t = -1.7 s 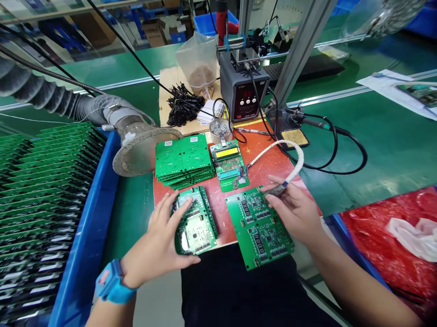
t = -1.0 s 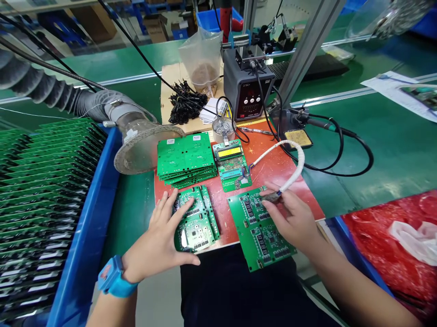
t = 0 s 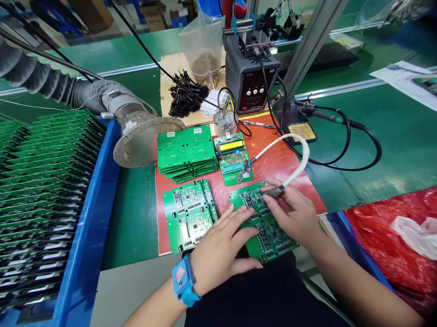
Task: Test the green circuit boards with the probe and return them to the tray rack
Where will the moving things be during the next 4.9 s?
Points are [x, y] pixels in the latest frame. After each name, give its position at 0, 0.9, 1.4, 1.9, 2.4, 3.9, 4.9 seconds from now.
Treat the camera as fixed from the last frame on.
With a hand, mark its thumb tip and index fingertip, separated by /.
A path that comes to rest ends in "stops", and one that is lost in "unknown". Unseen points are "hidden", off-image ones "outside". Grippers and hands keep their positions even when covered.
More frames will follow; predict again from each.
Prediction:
test probe with white wrapped cable: [275, 192] [275, 192] [276, 191] [300, 216] [296, 227] stops
left hand: [264, 269]/[258, 232] [264, 271]/[255, 231] [276, 287]/[257, 222] [282, 268]/[263, 206] [280, 265]/[263, 206] [293, 274]/[261, 195] [283, 262]/[263, 192]
right hand: [266, 197]/[264, 185] [267, 198]/[264, 185] [267, 198]/[264, 186] [285, 222]/[284, 201] [286, 232]/[282, 219] stops

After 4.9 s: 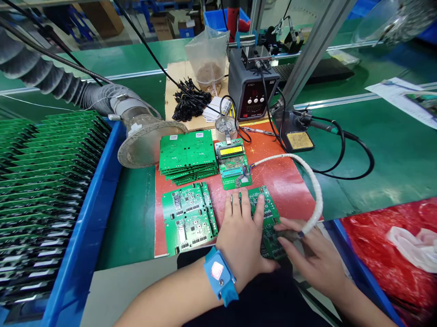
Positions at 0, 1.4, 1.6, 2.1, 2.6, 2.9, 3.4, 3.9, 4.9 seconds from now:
test probe with white wrapped cable: [292, 235] [273, 194] [274, 194] [273, 194] [273, 194] [273, 195] [273, 195] [293, 223] [288, 227]
green circuit board with digit displays: [256, 225] [192, 214] [191, 215] [185, 217] stops
left hand: [279, 268]/[262, 197] [194, 242]/[188, 186] [194, 244]/[190, 188] [213, 232]/[213, 205] [249, 241]/[250, 229] [247, 223]/[250, 217] [273, 256]/[252, 207] [283, 275]/[260, 204] [276, 262]/[260, 205]
right hand: [283, 240]/[279, 223] [265, 200]/[263, 185] [265, 201]/[263, 189] [265, 200]/[263, 188] [265, 200]/[264, 187] [265, 200]/[263, 187] [264, 199]/[262, 185] [284, 231]/[280, 214] [281, 230]/[275, 215]

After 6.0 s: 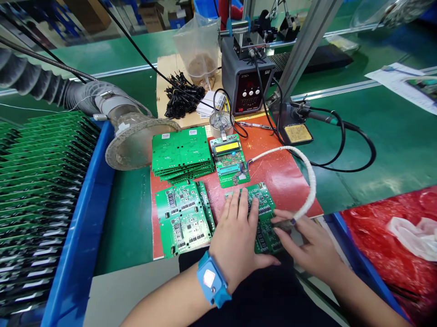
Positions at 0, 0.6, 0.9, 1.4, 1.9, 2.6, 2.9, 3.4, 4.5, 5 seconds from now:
test probe with white wrapped cable: [286, 223] [285, 223] [285, 223] [304, 216] [274, 190] [267, 190] [267, 190] [268, 190] [269, 191] [285, 209]
green circuit board with digit displays: [256, 220] [256, 220] [256, 220] [257, 221] [186, 217] [185, 219] [185, 219] [180, 220] stops
left hand: [280, 264]/[257, 198] [283, 269]/[259, 197] [281, 265]/[260, 196] [272, 267]/[259, 198] [192, 251]/[183, 195] [191, 252]/[180, 193] [190, 254]/[179, 191] [242, 256]/[245, 237] [239, 223]/[243, 216] [271, 261]/[251, 202]
right hand: [279, 228]/[274, 214] [279, 227]/[274, 214] [280, 228]/[274, 215] [288, 221]/[287, 202] [265, 196]/[263, 181] [260, 196]/[257, 185] [260, 196]/[257, 184] [260, 196]/[257, 184] [262, 197]/[258, 185] [274, 217]/[272, 199]

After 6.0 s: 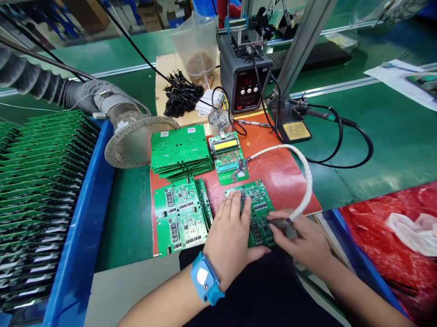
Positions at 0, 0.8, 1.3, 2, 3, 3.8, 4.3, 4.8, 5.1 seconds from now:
test probe with white wrapped cable: [281, 223] [282, 222] [282, 222] [281, 222] [270, 186] [268, 186] [265, 187] stops
green circuit board with digit displays: [254, 217] [254, 217] [254, 217] [254, 217] [185, 215] [185, 215] [184, 215] [179, 217] [179, 217]
left hand: [267, 250]/[249, 199] [268, 251]/[250, 199] [278, 262]/[251, 194] [275, 257]/[253, 191] [192, 251]/[185, 188] [191, 251]/[185, 191] [190, 252]/[185, 191] [201, 244]/[192, 194] [230, 242]/[239, 229]
right hand: [274, 225]/[269, 217] [275, 225]/[270, 216] [275, 225]/[272, 217] [275, 225]/[271, 216] [262, 191]/[260, 177] [260, 191]/[259, 176] [258, 193]/[255, 183] stops

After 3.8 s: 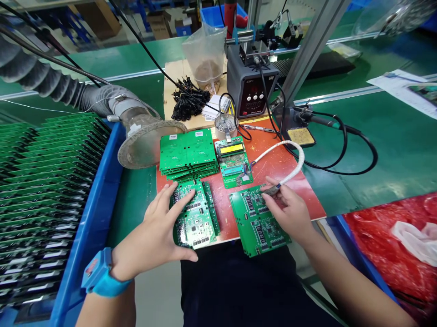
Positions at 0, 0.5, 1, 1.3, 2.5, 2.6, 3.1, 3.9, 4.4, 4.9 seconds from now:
test probe with white wrapped cable: [273, 190] [271, 191] [270, 191] [270, 191] [271, 192] [271, 192] [295, 205] [284, 224] [284, 223] [282, 222]
left hand: [196, 252]/[192, 192] [195, 254]/[192, 193] [207, 246]/[200, 196] [236, 244]/[245, 232] [247, 218]/[247, 217] [245, 219]/[248, 217] [247, 225]/[251, 211] [251, 226]/[250, 213] [282, 262]/[263, 196] [277, 258]/[259, 198]
right hand: [266, 195]/[265, 180] [263, 197]/[260, 187] [263, 197]/[260, 185] [263, 197]/[260, 185] [264, 198]/[261, 188] [264, 198]/[261, 188] [280, 212]/[279, 195] [277, 226]/[274, 218] stops

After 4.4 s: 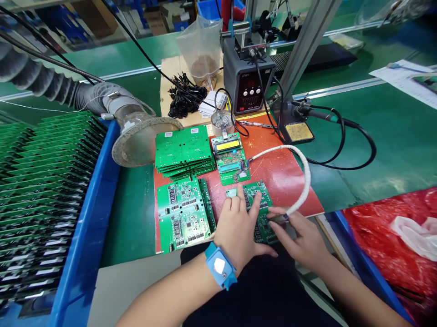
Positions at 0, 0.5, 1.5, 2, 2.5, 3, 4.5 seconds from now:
test probe with white wrapped cable: [280, 219] [278, 218] [279, 219] [298, 212] [269, 188] [261, 190] [263, 189]
green circuit board with digit displays: [254, 216] [254, 216] [254, 216] [254, 216] [184, 211] [185, 211] [181, 213]
left hand: [278, 257]/[260, 193] [274, 253]/[256, 194] [277, 257]/[257, 191] [272, 257]/[258, 190] [190, 246]/[182, 184] [190, 248]/[182, 187] [246, 249]/[252, 245]
right hand: [274, 224]/[269, 211] [276, 224]/[268, 213] [274, 224]/[268, 212] [284, 215]/[283, 200] [261, 194]/[259, 181] [257, 195]/[252, 184] [257, 194]/[253, 187]

